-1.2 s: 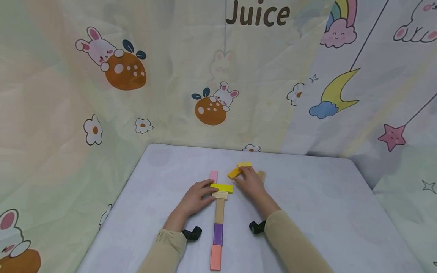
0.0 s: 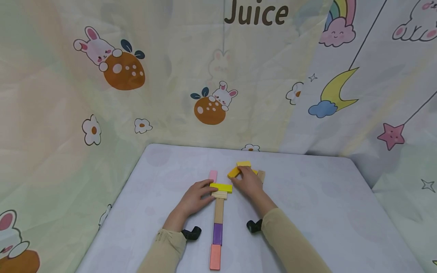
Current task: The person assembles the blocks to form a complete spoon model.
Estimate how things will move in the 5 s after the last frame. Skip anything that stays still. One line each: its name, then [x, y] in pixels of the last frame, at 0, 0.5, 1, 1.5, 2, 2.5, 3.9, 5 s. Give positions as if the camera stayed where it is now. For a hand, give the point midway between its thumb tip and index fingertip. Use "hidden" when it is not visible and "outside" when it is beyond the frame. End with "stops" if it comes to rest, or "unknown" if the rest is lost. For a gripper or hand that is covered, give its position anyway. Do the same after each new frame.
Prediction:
right hand: [237, 174] [235, 175] [234, 177] [234, 179] [235, 179] [254, 176] [269, 179] [266, 174]

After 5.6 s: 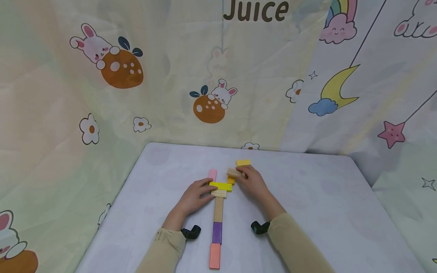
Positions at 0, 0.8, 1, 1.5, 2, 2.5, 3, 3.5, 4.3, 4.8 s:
short plain wooden block: [234, 174] [223, 177] stops
right hand: [238, 173] [225, 177] [224, 177] [224, 177] [224, 179] [226, 179] [229, 176] unknown

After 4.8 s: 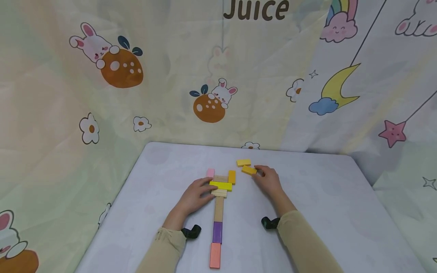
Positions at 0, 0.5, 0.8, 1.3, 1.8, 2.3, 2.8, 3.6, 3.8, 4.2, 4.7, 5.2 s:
orange block: [249, 171] [249, 170] [249, 171] [250, 171] [245, 170] [229, 170] [222, 171] stops
right hand: [256, 172] [256, 173] [256, 173] [256, 173] [251, 171] [234, 171] [227, 172] [226, 172] [227, 172] [230, 173] [232, 171] [248, 161]

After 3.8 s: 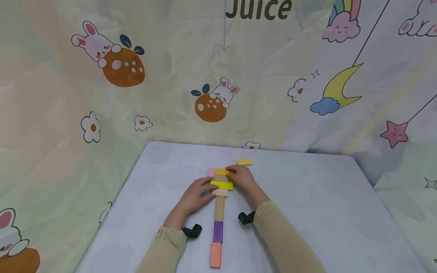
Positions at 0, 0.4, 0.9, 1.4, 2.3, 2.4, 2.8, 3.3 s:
pale yellow block: [244, 162] [244, 162] [244, 162] [244, 162] [240, 163] [238, 162] [227, 164] [224, 166]
right hand: [228, 172] [231, 173] [233, 170] [249, 161] [246, 163] [243, 163] [231, 165] [228, 166]

